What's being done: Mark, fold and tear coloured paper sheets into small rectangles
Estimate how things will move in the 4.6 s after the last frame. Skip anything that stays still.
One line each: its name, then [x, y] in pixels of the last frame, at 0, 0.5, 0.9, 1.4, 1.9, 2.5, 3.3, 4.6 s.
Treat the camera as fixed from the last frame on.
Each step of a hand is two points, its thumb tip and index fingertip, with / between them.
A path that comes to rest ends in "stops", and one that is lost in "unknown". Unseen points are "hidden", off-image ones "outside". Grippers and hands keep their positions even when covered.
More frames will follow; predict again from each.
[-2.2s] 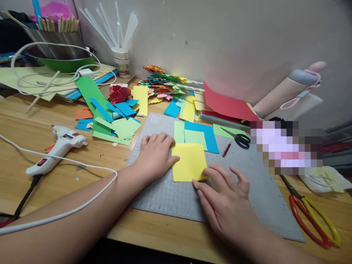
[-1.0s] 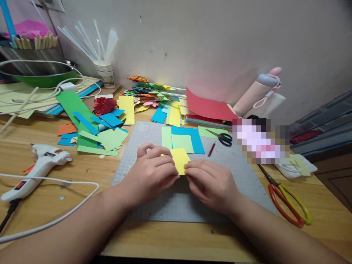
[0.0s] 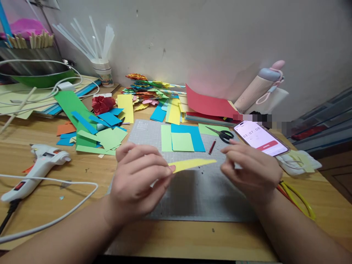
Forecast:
yellow paper sheet: [190, 164] [191, 197] [191, 196] [188, 177] [184, 161] [196, 189] [185, 180] [184, 216]
left hand: [173, 169]/[173, 178] [178, 171]/[177, 173] [168, 178]/[166, 180] [179, 171]/[173, 177] [174, 161]/[161, 170] [166, 159]/[158, 148] [179, 167]/[181, 166] [184, 186]/[177, 194]
right hand: [222, 160]/[221, 165] [188, 170]/[191, 177] [189, 168]/[191, 173] [201, 156]/[199, 155] [205, 152]/[202, 161] [206, 172]/[197, 163] [193, 168]/[185, 160] [190, 187]/[190, 191]

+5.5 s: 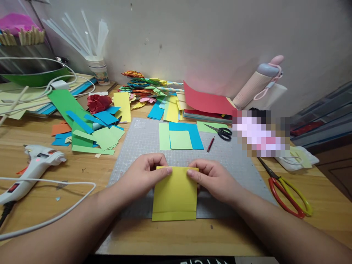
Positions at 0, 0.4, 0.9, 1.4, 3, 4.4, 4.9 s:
yellow paper sheet: [175, 194] [177, 217] [187, 202] [176, 194] [185, 173] [172, 184] [171, 184]
left hand: [173, 170]/[166, 176] [169, 185]/[167, 188] [161, 180]/[157, 183] [177, 171]/[172, 175] [187, 202]/[181, 153] [150, 177]/[162, 163] [150, 177]/[157, 161]
right hand: [187, 171]/[187, 177] [179, 181]/[183, 190] [192, 170]/[196, 179] [189, 164]/[190, 170] [199, 173]/[194, 173] [197, 168]/[199, 165] [196, 165]/[200, 161]

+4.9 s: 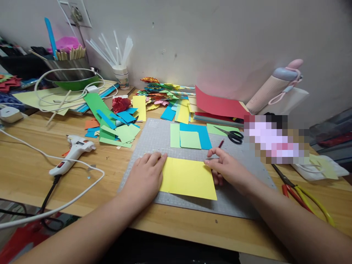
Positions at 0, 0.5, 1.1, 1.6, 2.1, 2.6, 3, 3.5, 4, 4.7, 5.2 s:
yellow paper sheet: [179, 177] [189, 181] [206, 191] stops
small yellow paper rectangle: hidden [164, 175] [156, 172] [169, 173] [217, 131] [214, 129] [203, 135] [200, 136] [189, 135] hidden hidden
left hand: [161, 168]/[167, 156] [159, 168]/[167, 155] [159, 175]/[157, 157] [173, 167]/[170, 155] [190, 142]/[187, 129] [187, 132]/[187, 130] [190, 133]/[188, 131] [191, 132]/[188, 128] [169, 125]/[169, 120] [174, 128]/[174, 121] [180, 128]/[178, 123]
right hand: [203, 162]/[208, 159] [206, 175]/[210, 168] [216, 172]/[218, 170] [187, 170]/[186, 157] [223, 131]/[222, 123] [221, 129]/[221, 125] [205, 136]/[203, 123] [203, 138]/[198, 129] [202, 140]/[197, 136] [214, 128]/[211, 125] [217, 125]/[216, 125]

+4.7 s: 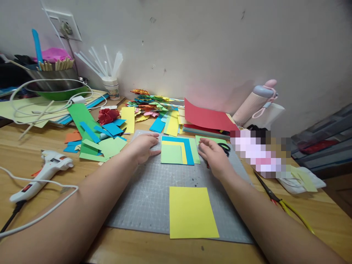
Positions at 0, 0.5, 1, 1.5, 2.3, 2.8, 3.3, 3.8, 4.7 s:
stack of green and blue paper rectangles: [178, 150] [180, 150] [184, 149] [187, 150] [187, 147] stops
left hand: [161, 143]/[161, 135] [167, 142]/[166, 138] [176, 147]/[172, 129] [179, 156]/[178, 139] [176, 155]/[178, 139] [176, 153]/[178, 140] [175, 153]/[178, 140] [174, 153]/[178, 140] [172, 151]/[174, 142]
right hand: [201, 142]/[199, 139] [204, 140]/[204, 140] [193, 147]/[194, 139] [188, 157]/[188, 148] [188, 156]/[188, 148] [193, 156]/[190, 148] [193, 159]/[189, 146] [191, 158]/[191, 147] [187, 152]/[191, 141]

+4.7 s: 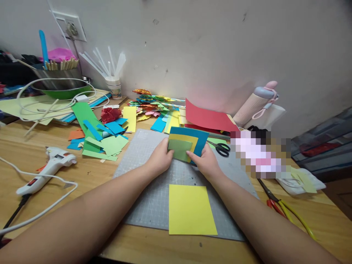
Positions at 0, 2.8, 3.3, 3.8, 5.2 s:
yellow paper sheet: [191, 209] [189, 216] [166, 208] [125, 197] [125, 194]
stack of green and blue paper rectangles: [186, 144] [179, 155] stops
short red pencil: hidden [196, 180] [190, 181] [152, 188] [152, 183]
right hand: [187, 151]/[192, 141] [191, 216]/[197, 198] [176, 188]/[185, 185] [136, 197]/[149, 189] [137, 189]/[148, 185]

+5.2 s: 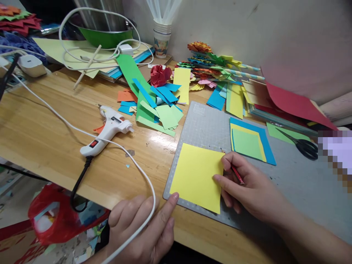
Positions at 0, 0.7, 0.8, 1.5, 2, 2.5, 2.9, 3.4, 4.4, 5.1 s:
short red pencil: [235, 172] [237, 170] [237, 171] [232, 173] [225, 174] [233, 166] [232, 166] [218, 138] [198, 143] [198, 144]
left hand: [166, 215]/[176, 195] [165, 211]/[177, 194] [164, 212]/[176, 194] [166, 211]/[178, 193] [168, 213]/[179, 195] [188, 212]/[181, 208] [186, 197]/[190, 186] [187, 192]/[187, 190] [186, 191]/[188, 182] [186, 192]/[188, 182]
right hand: [211, 174]/[224, 172] [213, 174]/[227, 174] [213, 173]/[227, 174] [215, 176]/[226, 179] [207, 207]/[219, 185] [207, 205]/[226, 179] [206, 207]/[221, 176] [211, 138]/[194, 138] [186, 147]/[188, 149] [187, 148]/[189, 150]

